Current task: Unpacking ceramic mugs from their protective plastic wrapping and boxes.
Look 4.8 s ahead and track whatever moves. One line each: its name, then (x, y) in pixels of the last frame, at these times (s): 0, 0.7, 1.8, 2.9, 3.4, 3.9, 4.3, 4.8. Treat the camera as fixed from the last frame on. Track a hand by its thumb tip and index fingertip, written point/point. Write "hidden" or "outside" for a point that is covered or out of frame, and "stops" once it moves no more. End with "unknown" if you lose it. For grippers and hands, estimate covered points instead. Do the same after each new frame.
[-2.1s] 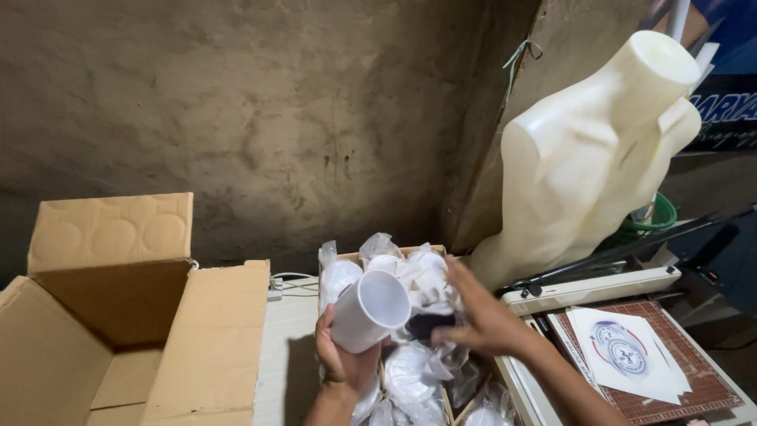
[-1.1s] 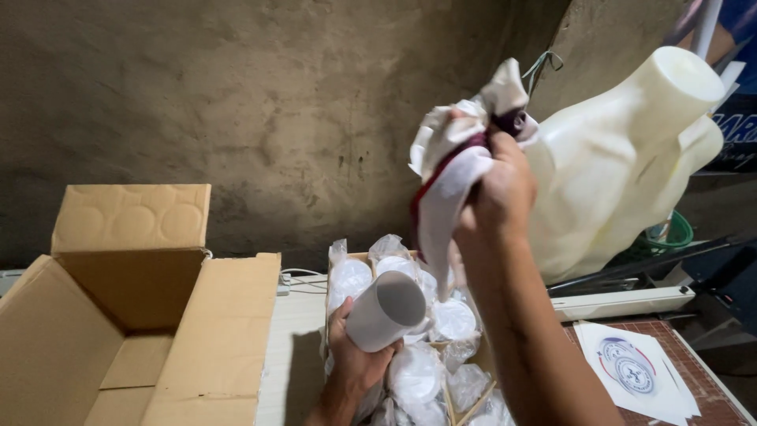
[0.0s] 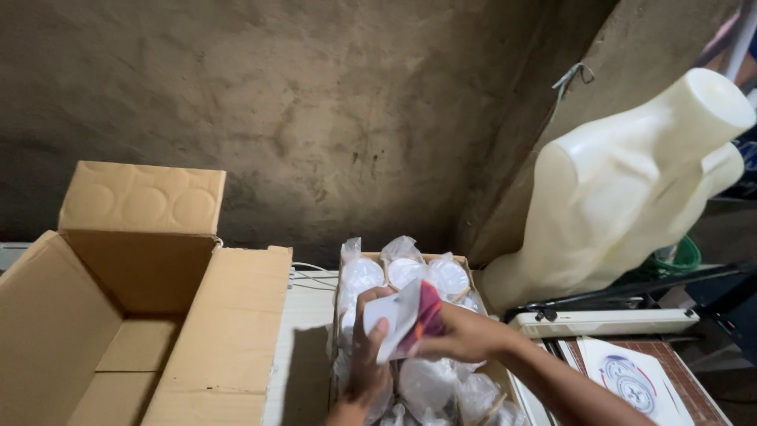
white ceramic mug: (388, 322) (419, 336) (372, 291) (410, 373) (369, 326) (348, 322) (380, 336) (413, 323)
white and maroon cloth: (420, 314) (459, 326) (426, 295) (424, 288) stops
clear plastic bag: (475, 394) (475, 394) (475, 394) (464, 321) (453, 293) (444, 301) (436, 288) (468, 299)
left hand: (386, 322)/(392, 297) (425, 348)/(414, 307) (335, 288)/(345, 272) (371, 338)/(425, 321) (327, 307)/(375, 289) (295, 313)/(335, 298) (325, 324)/(367, 297) (341, 305)/(381, 297)
right hand: (414, 350)/(407, 334) (443, 360)/(435, 341) (423, 338)/(402, 307) (471, 256)/(470, 255) (498, 278)/(492, 283) (495, 280)/(487, 291) (438, 339)/(442, 287) (464, 321)/(448, 319)

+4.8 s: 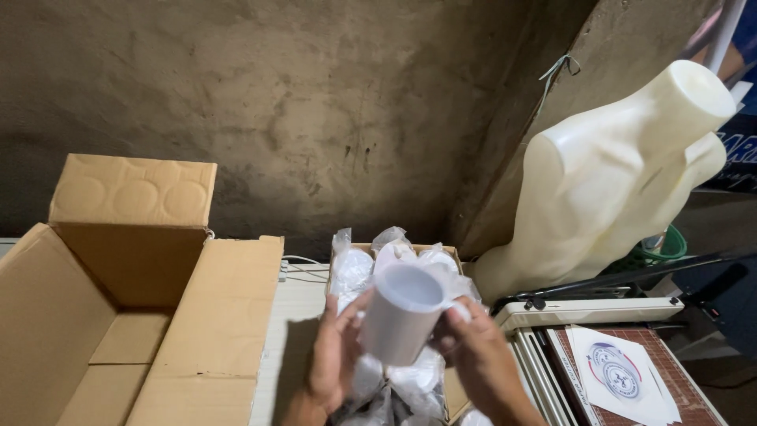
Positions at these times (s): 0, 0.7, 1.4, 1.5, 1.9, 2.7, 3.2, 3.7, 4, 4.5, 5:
white ceramic mug: (402, 314) (472, 269) (452, 263) (449, 260) (436, 257) (434, 330) (421, 357) (432, 314) (439, 292) (434, 261) (433, 266)
clear plastic bag: (455, 290) (388, 329) (406, 349) (410, 349) (422, 351) (412, 340) (421, 323) (380, 276) (418, 270) (435, 265) (437, 286)
left hand: (331, 296)/(372, 289) (347, 300)/(329, 321) (364, 283)/(383, 280) (373, 294)/(370, 310) (401, 309)/(389, 309) (391, 304)/(420, 285) (417, 326)/(423, 323) (458, 372)/(443, 366) (465, 389)/(452, 378) (422, 391)/(412, 376) (389, 298)/(388, 245)
right hand: (451, 311)/(436, 310) (498, 279)/(488, 273) (437, 326)/(462, 296) (449, 307)/(466, 287) (441, 301)/(461, 279) (509, 364)/(478, 359) (478, 388)/(462, 388) (472, 379)/(457, 364) (486, 358)/(464, 335) (491, 321)/(468, 296) (478, 335)/(462, 314)

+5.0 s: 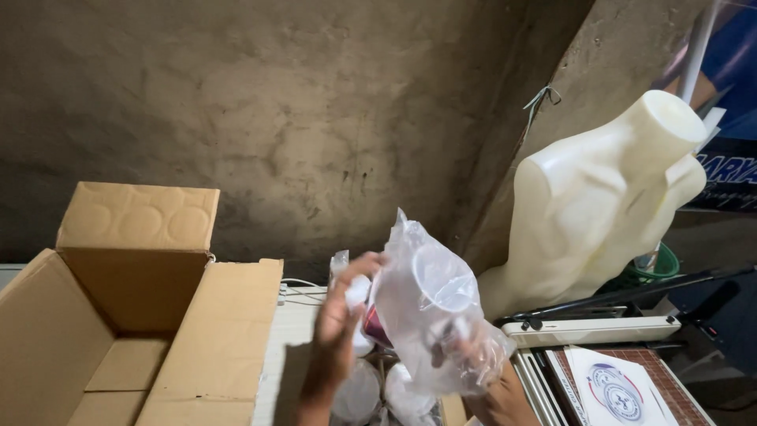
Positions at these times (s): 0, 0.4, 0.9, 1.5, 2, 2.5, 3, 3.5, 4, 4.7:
white ceramic mug: (431, 288) (411, 328) (411, 338) (412, 353) (456, 342) (468, 380) (476, 401) (466, 389) stops
white and maroon cloth: (374, 322) (374, 322) (374, 322) (374, 322) (374, 322) (374, 322) (374, 322) (374, 322) (389, 291) (387, 285)
clear plastic bag: (435, 308) (437, 344) (460, 347) (429, 355) (473, 342) (480, 367) (490, 381) (471, 384) stops
white ceramic mug: (451, 334) (451, 334) (451, 334) (451, 334) (451, 334) (451, 334) (451, 334) (451, 334) (439, 330) (454, 304)
clear plastic bag: (453, 332) (453, 332) (453, 332) (453, 332) (453, 332) (453, 332) (453, 332) (453, 332) (439, 331) (459, 296)
left hand: (387, 315)/(386, 266) (404, 357)/(410, 288) (416, 332)/(398, 287) (395, 308)/(424, 310) (403, 324)/(431, 333) (469, 418)/(478, 346) outside/(487, 374) (462, 397)/(453, 366) (396, 340)/(403, 325) (409, 311)/(393, 288)
right hand: (475, 356)/(460, 334) (455, 356)/(443, 354) (512, 352)/(552, 294) (470, 347)/(453, 323) (515, 312)/(494, 323) (507, 349)/(488, 346) (495, 361)/(475, 350) (484, 367)/(475, 364) (437, 357)/(443, 308) (455, 335)/(484, 283)

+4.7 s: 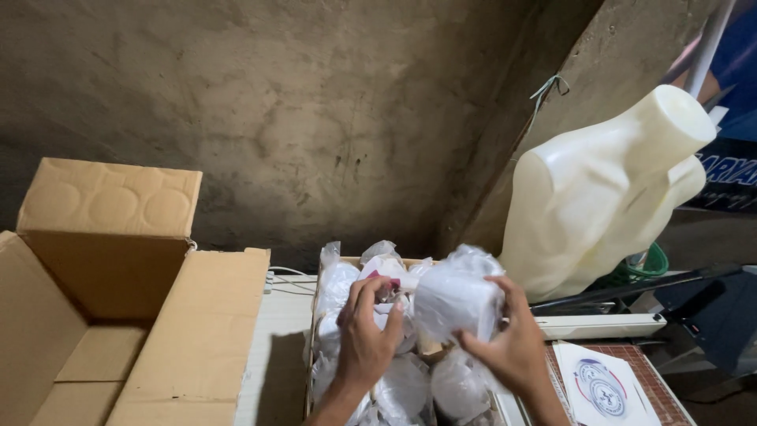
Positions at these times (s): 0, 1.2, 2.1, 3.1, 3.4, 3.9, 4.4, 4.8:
white and maroon cloth: (384, 290) hidden (373, 301) (373, 301) (373, 301) (379, 312) (400, 281) (411, 295)
white ceramic mug: (454, 305) (409, 317) (495, 271) (490, 270) (401, 290) (339, 283) (380, 311) (368, 286)
clear plastic bag: (459, 296) (402, 306) (457, 323) (447, 321) stops
left hand: (404, 308)/(386, 283) (354, 301)/(355, 296) (459, 321)/(453, 286) (429, 285)/(432, 289) (387, 277)/(396, 269) (305, 273)/(330, 257) (399, 297)/(397, 278) (358, 280)/(368, 278)
right hand: (452, 335)/(483, 280) (446, 313)/(458, 327) (537, 285)/(518, 295) (534, 274)/(517, 291) (454, 260)/(433, 276) (370, 335)/(376, 288) (407, 286)/(404, 262) (411, 300)/(415, 275)

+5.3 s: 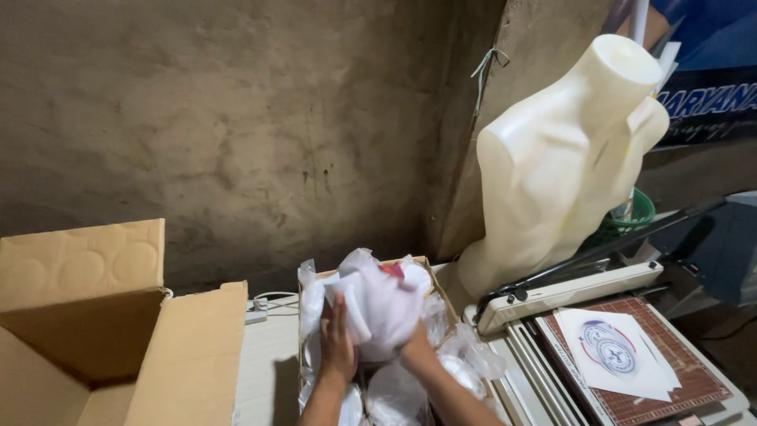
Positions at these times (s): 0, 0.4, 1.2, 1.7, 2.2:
white and maroon cloth: (384, 305) (394, 310) (385, 295) (357, 301) (379, 305)
white ceramic mug: (345, 305) (351, 317) (347, 304) (326, 306) (342, 296)
left hand: (351, 309)/(339, 286) (347, 297)/(353, 283) (339, 295)/(350, 288) (326, 293)/(339, 294) (327, 298)/(329, 290)
right hand: (370, 318)/(376, 284) (376, 296)/(378, 270) (397, 289)/(408, 250) (363, 313)/(388, 265) (380, 302)/(387, 269)

